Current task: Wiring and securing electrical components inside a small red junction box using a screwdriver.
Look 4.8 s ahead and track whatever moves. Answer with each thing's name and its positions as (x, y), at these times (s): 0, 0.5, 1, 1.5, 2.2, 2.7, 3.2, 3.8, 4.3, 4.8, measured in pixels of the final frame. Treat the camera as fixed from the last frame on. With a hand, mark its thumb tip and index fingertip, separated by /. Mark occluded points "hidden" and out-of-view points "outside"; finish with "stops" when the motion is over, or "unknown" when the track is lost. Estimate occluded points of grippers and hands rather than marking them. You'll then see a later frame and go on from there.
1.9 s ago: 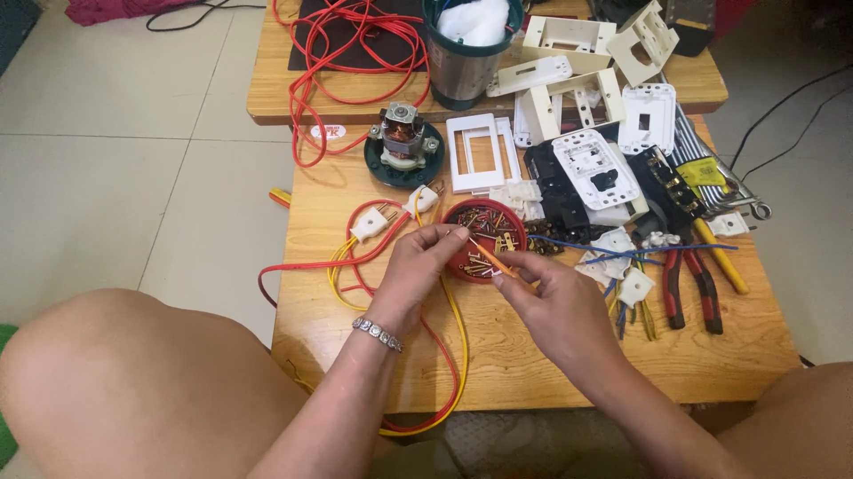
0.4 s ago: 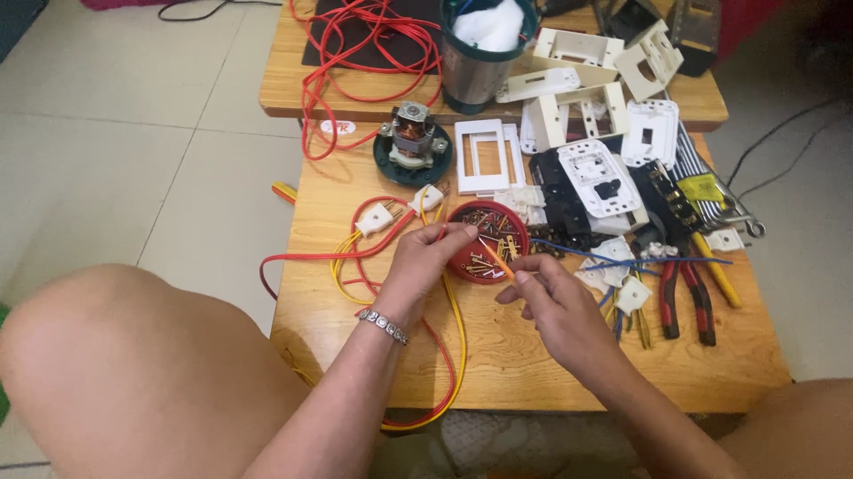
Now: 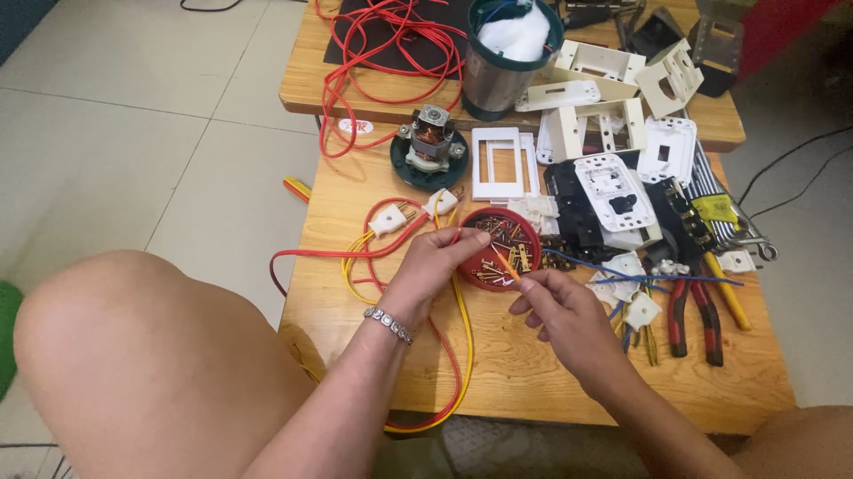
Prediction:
orange screwdriver: (509, 269) (516, 271) (513, 271) (543, 265) (529, 267) (522, 274) (528, 292) (527, 290) (548, 281) (552, 282)
round red container of screws: (498, 247) (498, 247) (498, 247) (498, 247) (498, 247) (498, 247) (498, 247) (502, 257) (523, 241) (529, 245)
loose red wire: (449, 357) (453, 359) (457, 360) (455, 360) (456, 358) (454, 350) (452, 350) (456, 354) (453, 348) (418, 335)
left hand: (489, 239)/(487, 236) (494, 241)/(492, 239) (493, 243)/(491, 238) (488, 267)/(484, 257) (469, 239)/(476, 209) (436, 213)/(427, 209) (434, 241)/(430, 227) (440, 231)/(432, 216) (447, 270)/(419, 244) (422, 259)/(417, 249)
right hand: (527, 283)/(516, 288) (538, 281)/(520, 289) (529, 286)/(515, 284) (556, 282)/(550, 279) (541, 284)/(536, 281) (534, 287)/(528, 285) (515, 305)/(518, 278) (518, 305)/(519, 290) (536, 295)/(540, 278) (538, 292)/(542, 281)

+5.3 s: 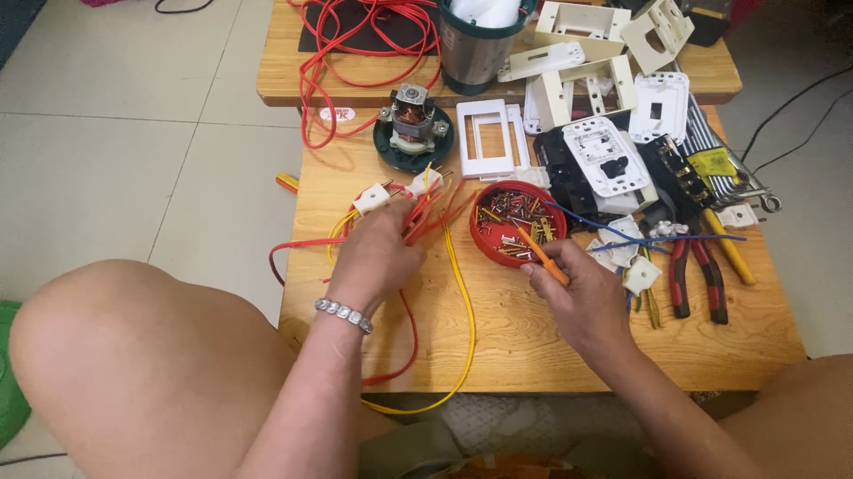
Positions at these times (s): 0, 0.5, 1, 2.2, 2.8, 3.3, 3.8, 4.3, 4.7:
orange screwdriver: (544, 258) (542, 258) (548, 256) (552, 265) (528, 281) (538, 272) (523, 242) (504, 242) (506, 244)
round red container of screws: (518, 224) (515, 222) (520, 215) (528, 222) (503, 239) stops
white plug with red cord: (425, 182) (414, 171) (414, 173) (414, 173) (414, 173) (427, 169) (471, 203) (474, 211) (476, 212)
loose red wire: (411, 317) (383, 291) (438, 230) (452, 263) (412, 245) stops
left hand: (421, 246)/(411, 206) (410, 239)/(413, 196) (449, 251)/(436, 215) (415, 254)/(421, 216) (409, 205)/(397, 183) (428, 187)/(412, 168) (476, 220)/(467, 208) (475, 227)/(466, 216) (477, 229)/(474, 208)
right hand: (533, 272)/(535, 260) (529, 271)/(533, 258) (531, 264)/(538, 252) (538, 274)/(544, 261) (519, 291)/(517, 277) (530, 282)/(525, 264) (531, 272)/(527, 237) (524, 264)/(511, 248) (523, 256)/(509, 252)

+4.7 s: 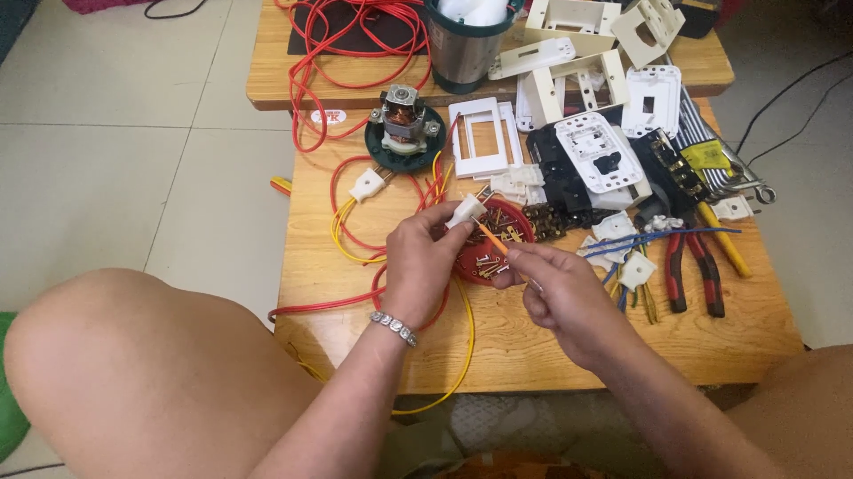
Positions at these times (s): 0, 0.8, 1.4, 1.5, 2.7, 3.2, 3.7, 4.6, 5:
orange screwdriver: (497, 243) (510, 264) (507, 269) (507, 270) (515, 278) stops
white plug with red cord: (467, 212) (483, 237) (478, 243) (479, 243) (479, 247) stops
left hand: (468, 229)/(464, 208) (481, 255)/(481, 232) (479, 257)/(470, 240) (479, 259)/(470, 240) (475, 266)/(475, 242) stops
right hand: (514, 255)/(501, 251) (527, 282)/(520, 269) (526, 296)/(515, 263) (529, 293)/(517, 272) (524, 300)/(519, 278) (524, 297)/(517, 279) (517, 305)/(512, 274) (512, 308)/(511, 283) (523, 304)/(512, 280)

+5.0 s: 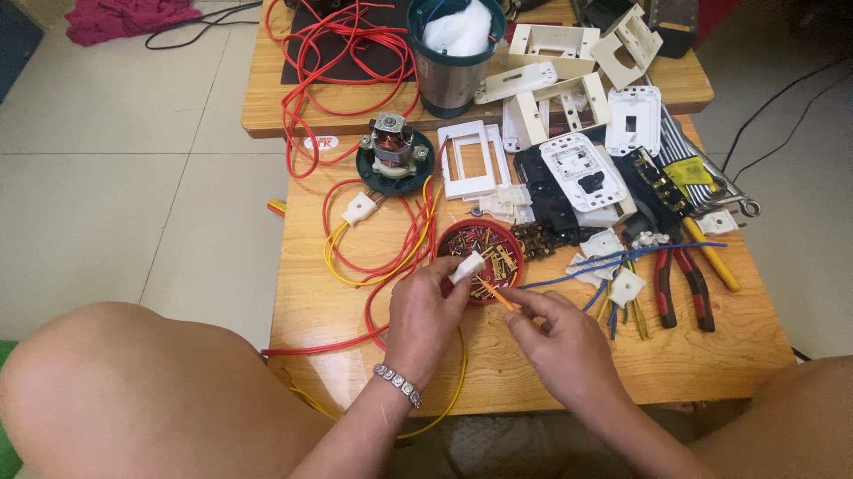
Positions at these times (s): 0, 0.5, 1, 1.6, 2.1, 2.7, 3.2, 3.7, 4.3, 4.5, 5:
orange screwdriver: (500, 297) (509, 302) (509, 303) (513, 297) (501, 292) (488, 286) (494, 293) (499, 300) (515, 313) (496, 291) (499, 293)
white plug with red cord: (468, 269) (467, 268) (467, 267) (477, 259) (479, 267) (456, 256) (458, 257) (460, 261) stops
right hand: (514, 321)/(503, 297) (514, 322)/(502, 293) (513, 321)/(504, 292) (524, 316)/(515, 293) (516, 309)/(504, 291) (511, 301)/(491, 288) (513, 295)/(498, 288) (511, 298)/(501, 289) (519, 296)/(502, 293) (510, 306)/(503, 295) (509, 317)/(508, 292)

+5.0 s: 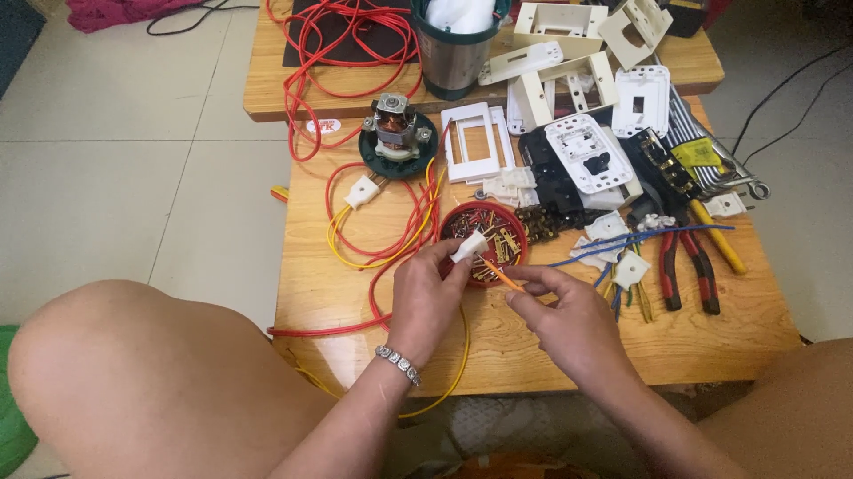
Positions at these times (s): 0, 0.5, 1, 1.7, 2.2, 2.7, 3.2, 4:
white plug with red cord: (471, 247) (470, 248) (492, 254) (478, 256) (478, 255) (479, 259) (483, 263) (487, 268)
left hand: (464, 265)/(462, 245) (467, 264)/(463, 245) (471, 266)/(490, 246) (477, 270)/(471, 256) (478, 271)/(473, 254) (483, 276)/(479, 260) (482, 279)/(478, 264) (489, 287)/(487, 272)
right hand: (514, 301)/(513, 277) (511, 305)/(512, 278) (521, 296)/(517, 286) (534, 295)/(525, 283) (518, 302)/(505, 285) (506, 300)/(498, 274) (512, 302)/(499, 280) (521, 307)/(509, 283)

